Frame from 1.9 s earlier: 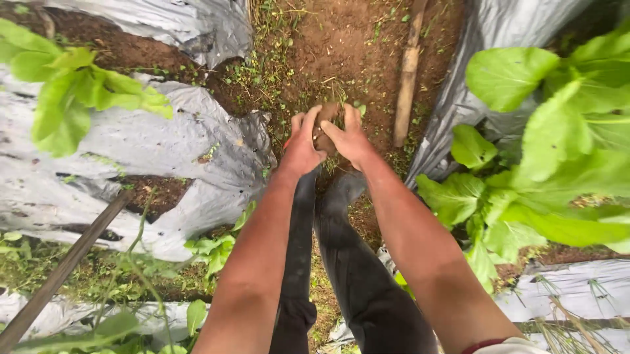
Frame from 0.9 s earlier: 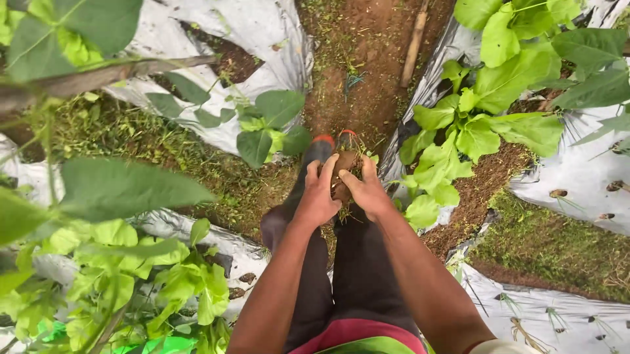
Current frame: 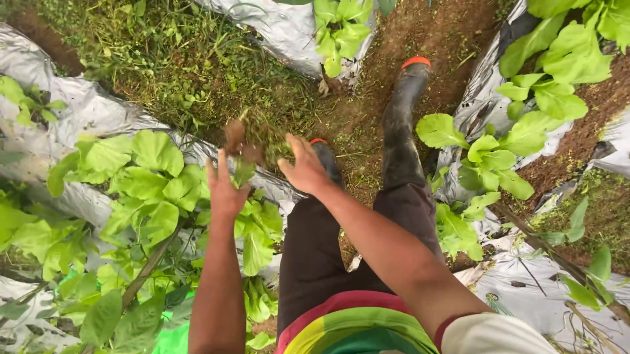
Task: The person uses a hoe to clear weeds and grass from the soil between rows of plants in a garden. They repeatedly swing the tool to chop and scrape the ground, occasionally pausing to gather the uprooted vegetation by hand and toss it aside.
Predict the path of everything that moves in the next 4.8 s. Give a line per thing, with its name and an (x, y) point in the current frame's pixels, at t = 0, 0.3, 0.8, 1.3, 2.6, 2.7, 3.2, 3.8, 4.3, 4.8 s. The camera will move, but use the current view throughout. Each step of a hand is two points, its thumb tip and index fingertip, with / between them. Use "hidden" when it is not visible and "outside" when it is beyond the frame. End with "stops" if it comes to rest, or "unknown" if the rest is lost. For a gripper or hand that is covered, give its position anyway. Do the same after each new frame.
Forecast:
clump of soil and weeds: (248, 146) (229, 111) (229, 111) (229, 111) (229, 111) (229, 111) (229, 111) (229, 111) (229, 111) hidden
left hand: (247, 188)/(221, 149) (269, 194)/(271, 182) (370, 115)/(375, 100) (397, 107)/(394, 96) (404, 78)/(408, 64) (397, 85)/(403, 72) (413, 92)/(412, 84) outside outside outside
right hand: (279, 159)/(287, 133) (350, 152)/(350, 144) (429, 46)/(442, 35) outside (410, 49)/(404, 49) outside outside outside outside outside

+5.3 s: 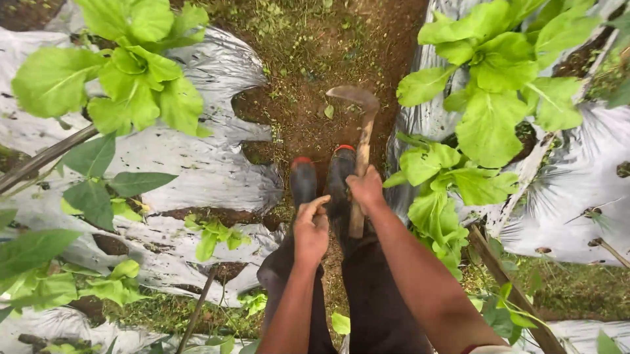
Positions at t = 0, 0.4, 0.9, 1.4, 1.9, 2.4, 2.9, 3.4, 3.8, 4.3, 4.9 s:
wooden-handled sickle hoe: (363, 149) (371, 103) (360, 108) (343, 118) (348, 128) (351, 126) (358, 86) (362, 78) (331, 76) (331, 60) outside
left hand: (322, 220)/(326, 197) (334, 188)/(337, 172) (341, 181)/(341, 167) (344, 181)/(344, 167) (343, 180)/(342, 166) (344, 179)/(344, 164) (341, 169)/(341, 155) (343, 159)/(342, 145) (342, 153)/(340, 137) (337, 143)/(335, 128) (331, 138)/(328, 124)
right hand: (351, 182)/(356, 179) (355, 115)/(362, 126) (350, 122)/(354, 127) (339, 133)/(343, 136) (345, 146)/(347, 146) (349, 148)/(350, 148) (342, 116)/(341, 117) (355, 101)/(359, 101) (340, 98)/(342, 93) (339, 83)/(340, 79) (354, 25)/(359, 17)

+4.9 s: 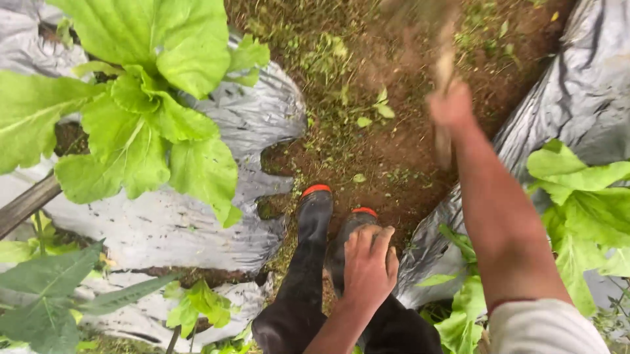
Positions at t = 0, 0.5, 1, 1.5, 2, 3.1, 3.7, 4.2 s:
wooden-handled sickle hoe: (445, 67) (420, 93) (415, 71) (383, 121) (439, 68) (454, 83) (415, 152) (471, 89)
left hand: (391, 252)/(391, 233) (396, 258)/(397, 238) (398, 257)/(398, 236) (395, 260)/(395, 240) (398, 263)/(399, 243) stops
right hand: (431, 102)/(436, 92) (428, 127)/(430, 120) (422, 109)/(425, 103) (400, 150)/(400, 143) (422, 102)/(423, 89) (436, 110)/(439, 102) (429, 176)/(438, 169) (443, 107)/(451, 99)

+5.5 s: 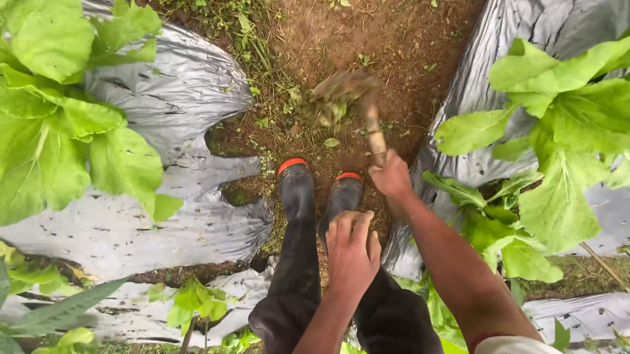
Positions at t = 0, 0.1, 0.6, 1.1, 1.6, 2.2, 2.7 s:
wooden-handled sickle hoe: (375, 136) (382, 130) (385, 198) (384, 176) (417, 73) (414, 65) (375, 121)
left hand: (372, 230)/(371, 211) (373, 230)/(371, 210) (353, 193)/(378, 170) (320, 188)/(327, 174) (364, 240)/(363, 223) (358, 226)/(354, 208) (359, 226)/(355, 207)
right hand: (375, 166)/(379, 162) (378, 164)/(386, 163) (377, 239)/(389, 234) (372, 221)/(385, 216) (404, 35)/(409, 34) (401, 100)/(410, 89) (372, 155)/(372, 152)

